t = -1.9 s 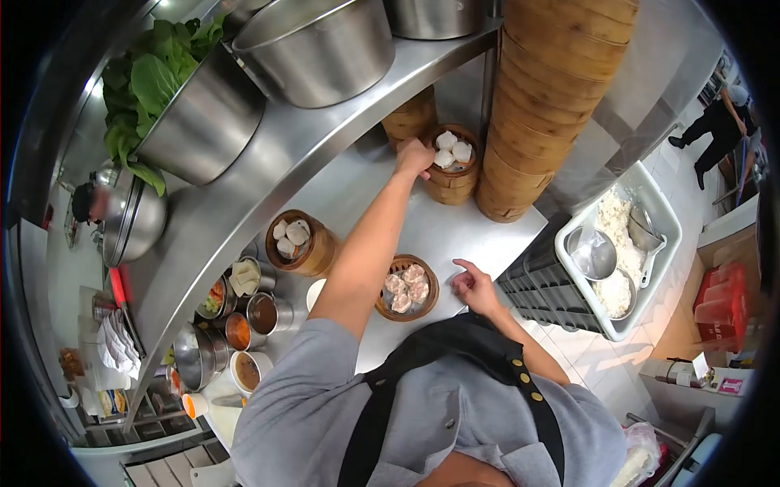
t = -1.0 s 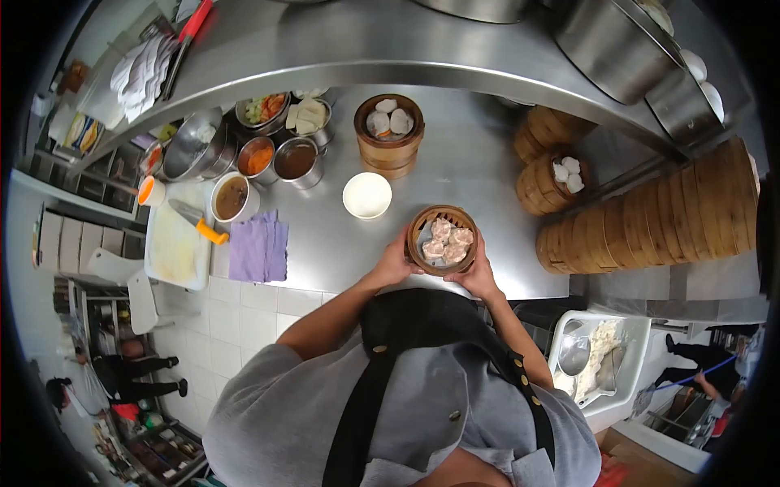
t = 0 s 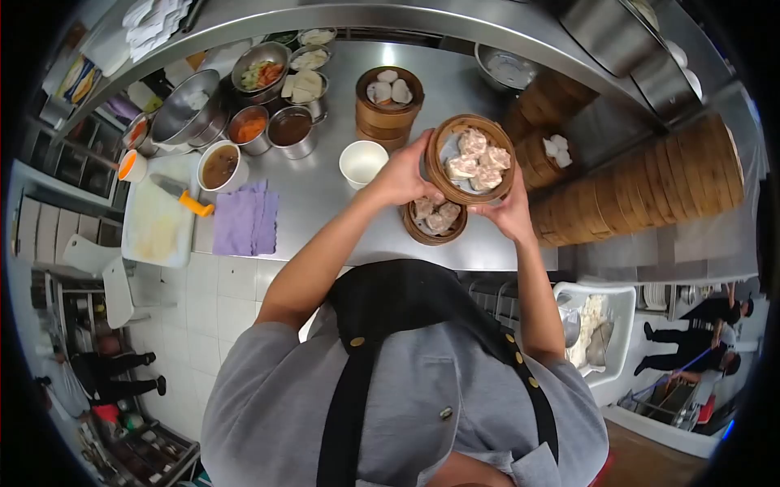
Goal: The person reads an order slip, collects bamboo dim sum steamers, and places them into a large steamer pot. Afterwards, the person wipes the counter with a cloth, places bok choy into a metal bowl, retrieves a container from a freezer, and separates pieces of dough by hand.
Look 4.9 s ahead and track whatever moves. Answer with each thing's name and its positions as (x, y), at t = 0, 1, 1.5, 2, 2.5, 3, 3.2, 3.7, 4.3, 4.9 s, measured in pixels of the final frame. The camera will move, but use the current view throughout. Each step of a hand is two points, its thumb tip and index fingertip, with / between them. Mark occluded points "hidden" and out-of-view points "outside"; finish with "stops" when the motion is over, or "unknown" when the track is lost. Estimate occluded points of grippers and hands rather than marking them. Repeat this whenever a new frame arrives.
bamboo steamer basket of pink siu mai: (472, 159) (417, 60) (391, 67) (401, 76) (390, 64) (393, 63) (389, 61) (389, 61) (398, 70) (481, 123)
bamboo steamer basket of pink siu mai: (435, 218) (403, 87) (382, 88) (385, 92) (382, 87) (387, 85) (387, 85) (387, 85) (391, 92) (462, 155)
bamboo steamer basket of white dumplings: (389, 93) (389, 93) (389, 93) (389, 93) (375, 105) (378, 104) (376, 103) (376, 103) (384, 109) (451, 166)
bamboo steamer basket of white dumplings: (385, 125) hidden hidden hidden (366, 120) (369, 122) (369, 118) (369, 118) (379, 122) (442, 174)
left hand: (440, 197)/(432, 129) (378, 95)/(374, 51) (361, 93)/(353, 60) (345, 82)/(350, 69) (349, 39)/(368, 46) (358, 70)/(372, 80) (356, 59)/(369, 69) (347, 41)/(366, 49) (357, 57)/(379, 65) (430, 100)/(452, 110)
right hand: (467, 208)/(501, 151) (416, 97)/(434, 57) (392, 94)/(412, 54) (442, 77)/(440, 73) (436, 75)/(423, 66) (422, 83)/(398, 87) (441, 81)/(433, 81) (429, 86)/(439, 61) (388, 117)/(420, 79) (455, 177)/(484, 142)

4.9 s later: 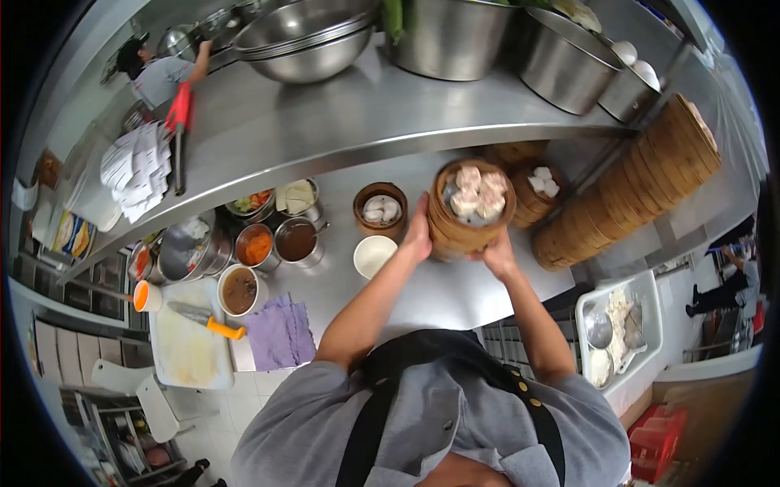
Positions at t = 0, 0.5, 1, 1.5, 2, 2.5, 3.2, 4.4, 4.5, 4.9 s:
bamboo steamer basket of pink siu mai: (474, 197) (498, 259) (495, 259) (494, 258) (496, 256) (497, 257) (469, 297) (155, 443) (140, 433) (103, 378)
bamboo steamer basket of white buns: (380, 209) (380, 209) (385, 209) (528, 174) (549, 178) (550, 179) (550, 179) hidden hidden hidden
left hand: (422, 189)/(443, 189) (450, 236)/(456, 236) (369, 201)/(367, 202) (514, 155)/(509, 158) (539, 160)/(534, 152) (487, 190)/(477, 193) (413, 294)/(433, 285) (150, 447)/(155, 434) (139, 439)/(143, 427) (101, 380)/(108, 372)
right hand: (465, 253)/(479, 210) (478, 301)/(495, 269) (480, 299)/(509, 266) (483, 300)/(519, 261) (502, 299)/(519, 264) (527, 250)/(502, 244) (474, 267)/(453, 283) (145, 414)/(149, 425) (128, 407)/(134, 419) (103, 355)/(106, 365)

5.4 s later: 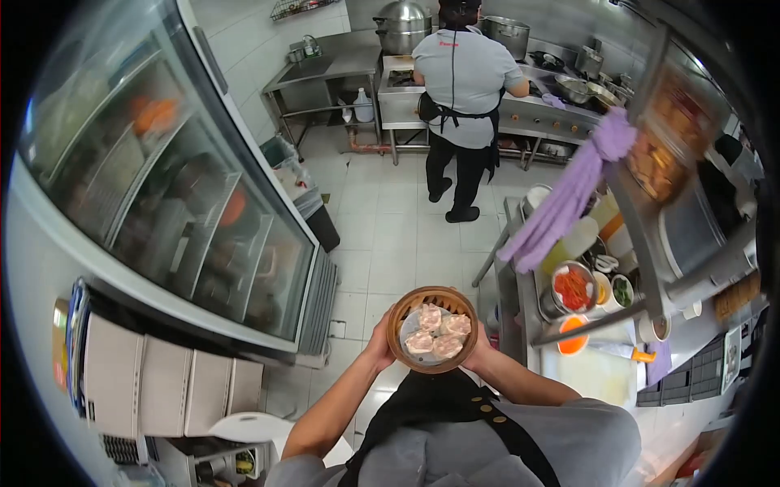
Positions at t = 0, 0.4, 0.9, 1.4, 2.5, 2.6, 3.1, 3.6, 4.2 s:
bamboo steamer basket of pink siu mai: (433, 330) (400, 197) (353, 111) (353, 69) (361, 50) (361, 50) (359, 51) (386, 38) (401, 35)
left hand: (391, 305)/(414, 307) (369, 193)/(386, 199) (335, 119)/(346, 121) (341, 74)/(351, 77) (357, 54)/(360, 60) (358, 41)/(359, 44) (410, 3)/(410, 1) outside outside
right hand: (459, 306)/(434, 308) (424, 192)/(406, 195) (371, 109)/(359, 115) (369, 71)/(358, 79) (373, 49)/(373, 57) (373, 43)/(376, 49) (367, 41)/(370, 43) (392, 24)/(395, 26) (404, 22)/(406, 24)

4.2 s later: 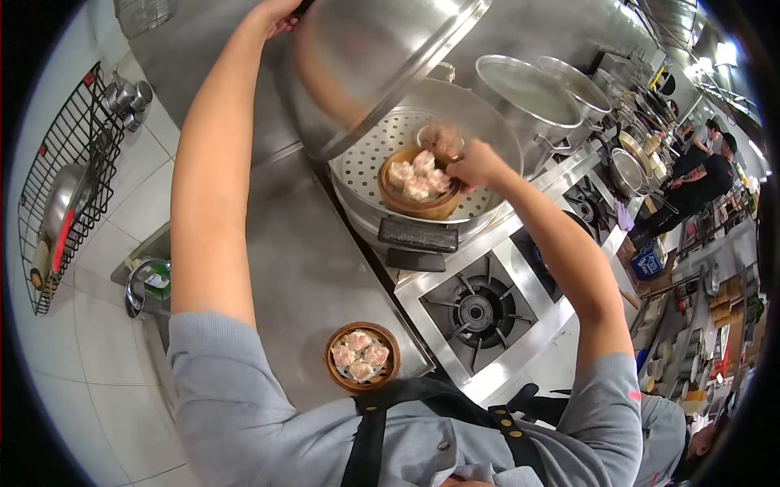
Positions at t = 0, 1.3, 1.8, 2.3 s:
bamboo steamer basket of pink siu mai: (420, 183) (405, 189) (405, 189) hidden
bamboo steamer basket of pink siu mai: (362, 356) (362, 356) (379, 275) (402, 165)
domed steel steamer lid: (378, 58) hidden hidden (357, 67)

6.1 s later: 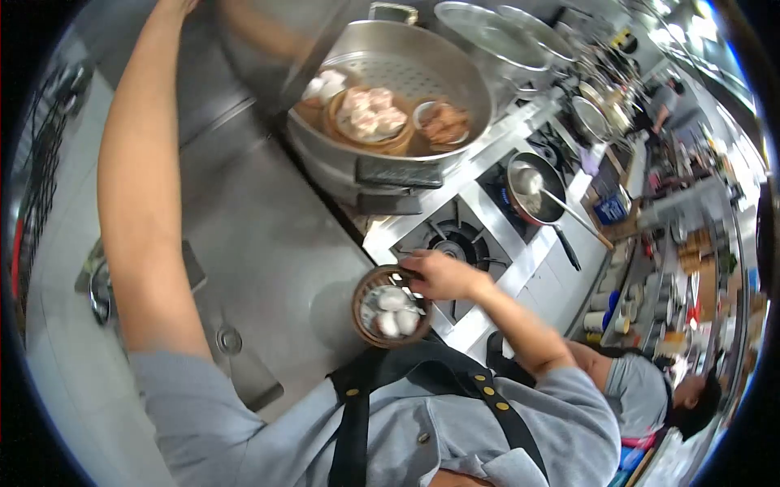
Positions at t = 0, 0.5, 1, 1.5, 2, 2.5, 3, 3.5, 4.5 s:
bamboo steamer basket of white dumplings: (392, 307) (479, 96) (349, 76) hidden hidden hidden hidden hidden hidden
domed steel steamer lid: (280, 43) (325, 4) outside outside (400, 30) (499, 133) hidden hidden hidden
left hand: outside outside outside outside outside (543, 121)/(558, 101) (489, 412)/(487, 404) (540, 440)/(541, 437) (600, 442)/(596, 438)
right hand: (433, 281)/(418, 259) (517, 68)/(496, 57) (357, 48)/(355, 50) (380, 70)/(370, 65) (550, 108)/(548, 86) (469, 415)/(465, 406) (458, 436)/(457, 430) (541, 480)/(542, 478) (568, 478)/(566, 475)

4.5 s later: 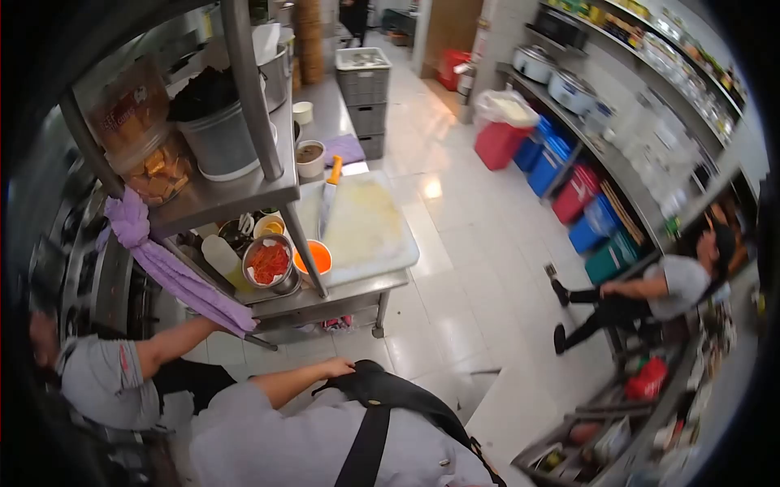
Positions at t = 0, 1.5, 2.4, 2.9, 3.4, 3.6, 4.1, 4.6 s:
steel mixing bowl: hidden (327, 0) (245, 29) (237, 22) (287, 10) (316, 20) (326, 51) (320, 51)
bok choy stalk: hidden hidden hidden hidden hidden hidden (262, 5) outside
left hand: (356, 370)/(355, 368) (334, 21)/(322, 20) (229, 32)/(227, 32) (230, 18)/(232, 21) (290, 15)/(290, 14) (312, 27)/(312, 26) (319, 68)/(318, 69) (315, 68)/(311, 69)
right hand: (446, 423)/(446, 418) (434, 157)/(432, 157) (306, 4)/(302, 4) (266, 8)/(257, 7) outside (262, 3)/(252, 0) outside outside

